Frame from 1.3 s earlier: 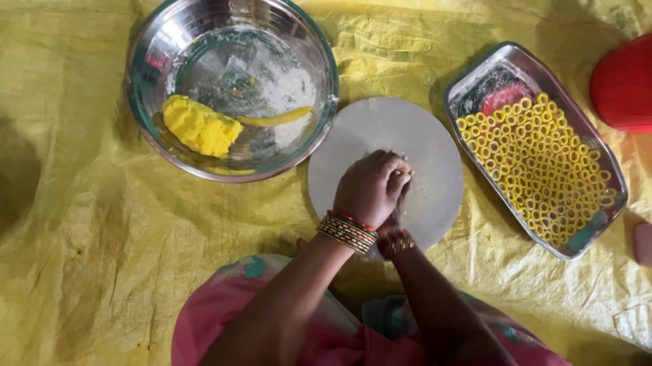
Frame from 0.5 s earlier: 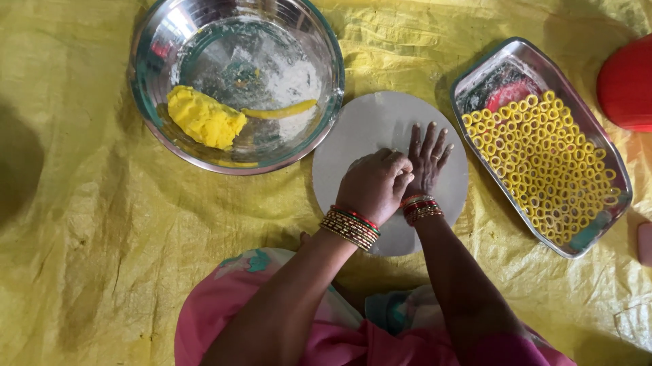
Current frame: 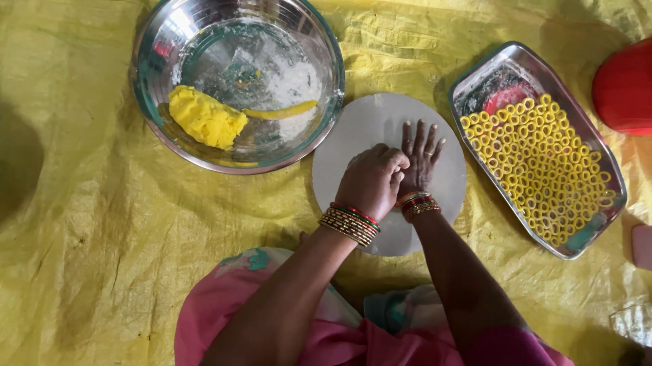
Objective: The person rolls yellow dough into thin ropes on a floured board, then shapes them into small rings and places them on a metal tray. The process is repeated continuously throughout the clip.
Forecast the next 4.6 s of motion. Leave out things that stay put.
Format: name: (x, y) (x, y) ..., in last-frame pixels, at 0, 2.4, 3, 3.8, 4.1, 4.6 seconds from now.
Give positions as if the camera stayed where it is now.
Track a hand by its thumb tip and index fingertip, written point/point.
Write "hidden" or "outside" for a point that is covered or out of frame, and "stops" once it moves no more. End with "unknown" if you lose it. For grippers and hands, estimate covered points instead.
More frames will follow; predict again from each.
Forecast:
left hand: (400, 172)/(404, 167) (390, 159)/(391, 148) (399, 158)/(393, 147) (391, 155)/(387, 147) stops
right hand: (388, 153)/(406, 123) (374, 148)/(381, 130) (391, 148)/(375, 133) (368, 173)/(386, 146) (370, 170)/(386, 142) (375, 176)/(393, 147)

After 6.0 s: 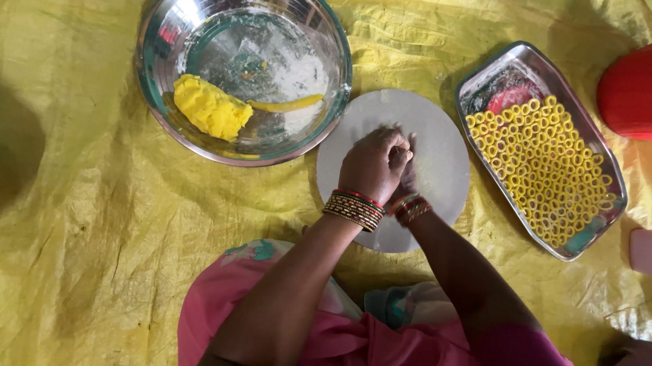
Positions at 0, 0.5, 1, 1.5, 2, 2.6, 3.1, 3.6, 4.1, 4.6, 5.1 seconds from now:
thin yellow dough rope: hidden hidden (393, 210) (405, 196) (407, 192) (408, 187) hidden hidden hidden hidden hidden
right hand: (367, 160)/(376, 129) (373, 155)/(383, 126) (393, 168)/(410, 142) (410, 155)/(427, 130) (409, 163)/(421, 137) (403, 149)/(417, 120) (391, 150)/(404, 119) (407, 144)/(385, 127) (407, 143)/(388, 134) (381, 157)/(387, 134) (366, 183)/(381, 151)

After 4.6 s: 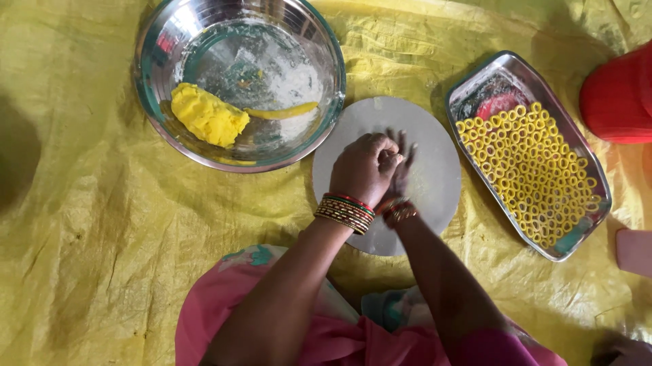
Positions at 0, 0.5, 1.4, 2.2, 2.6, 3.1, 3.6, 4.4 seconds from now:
thin yellow dough rope: hidden hidden (393, 194) (409, 183) (417, 191) (410, 197) (411, 190) (408, 194)
left hand: (398, 154)/(392, 151) (396, 153)/(391, 150) (381, 189)/(384, 173) (390, 174)/(384, 162) (403, 204)/(398, 191) (402, 188)/(392, 183) (393, 180)/(390, 179) (405, 184)/(401, 179)
right hand: (373, 162)/(378, 139) (359, 188)/(373, 156) (405, 200)/(404, 195) (422, 200)/(414, 199) (419, 189)/(414, 179) (402, 200)/(410, 192) (434, 186)/(416, 191) (416, 185)/(403, 197)

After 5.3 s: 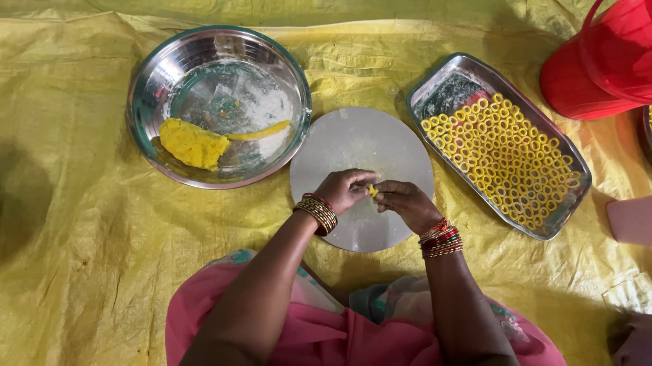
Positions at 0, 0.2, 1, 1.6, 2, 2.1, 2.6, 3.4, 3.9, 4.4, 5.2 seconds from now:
thin yellow dough rope: (371, 190) (372, 188) (364, 206) (352, 203) (343, 201) stops
small yellow dough ring: hidden hidden (375, 191) (403, 206) (412, 200) (413, 199) (407, 199) (407, 201) (409, 198) (408, 199) (410, 208)
left hand: (367, 192)/(374, 176) (370, 192)/(371, 184) (372, 181)/(368, 191) (394, 202)/(393, 199) (400, 194)/(400, 193) (400, 193)/(401, 192) (405, 197)/(400, 200) (404, 197)/(394, 195) (403, 198)/(395, 195) (406, 201)/(398, 197) (409, 210)/(408, 203)
right hand: (382, 193)/(376, 191) (383, 192)/(376, 190) (384, 194)/(382, 176) (418, 208)/(419, 206) (429, 214)/(432, 195) (425, 212)/(427, 193) (416, 203)/(417, 194) (410, 210)/(414, 193) (409, 209)/(411, 191) (412, 210)/(411, 193) (414, 203)/(403, 205)

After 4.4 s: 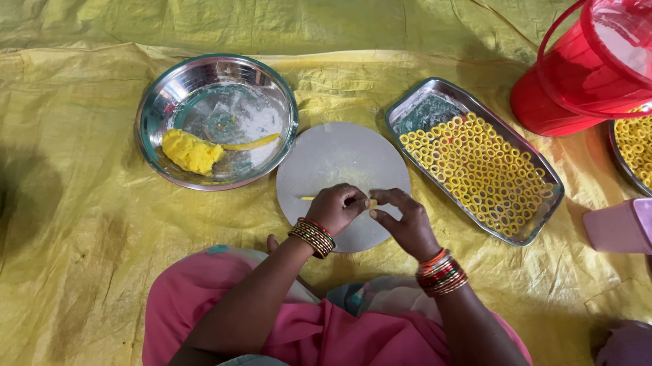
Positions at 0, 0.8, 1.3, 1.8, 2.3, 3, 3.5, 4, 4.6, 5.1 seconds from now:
left hand: (370, 205)/(364, 203) (371, 212)/(371, 206) (371, 206)/(374, 198) (370, 210)/(374, 204) (369, 208)/(366, 200) (370, 200)/(368, 213) stops
right hand: (375, 212)/(374, 197) (379, 208)/(371, 211) (387, 202)/(373, 205) (384, 201)/(370, 207) (386, 200)/(372, 201) (378, 212)/(378, 201) (375, 213)/(373, 200) (374, 215)/(375, 204) (373, 217)/(374, 203) (373, 221)/(377, 206)

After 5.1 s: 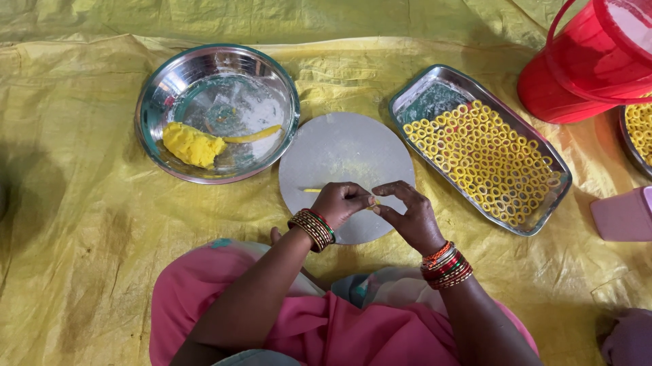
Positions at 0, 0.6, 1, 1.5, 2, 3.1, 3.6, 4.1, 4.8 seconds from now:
small yellow dough ring: (373, 203) (372, 203) (372, 203) (372, 204) (374, 201) (370, 207) (395, 172) (396, 150) (398, 125)
left hand: (371, 201)/(370, 203) (372, 198)/(370, 203) (370, 197)/(368, 203) (371, 202)/(370, 203) (371, 194)/(370, 202) (369, 202)/(362, 203) (326, 183)/(322, 182) (326, 201)/(316, 198) (322, 209)/(311, 206)
right hand: (374, 209)/(378, 195) (376, 205)/(375, 191) (378, 203)/(375, 190) (376, 206)/(376, 192) (380, 205)/(382, 195) (375, 207)/(375, 201) (408, 170)/(402, 171) (409, 127)/(407, 125) (410, 126)/(407, 117)

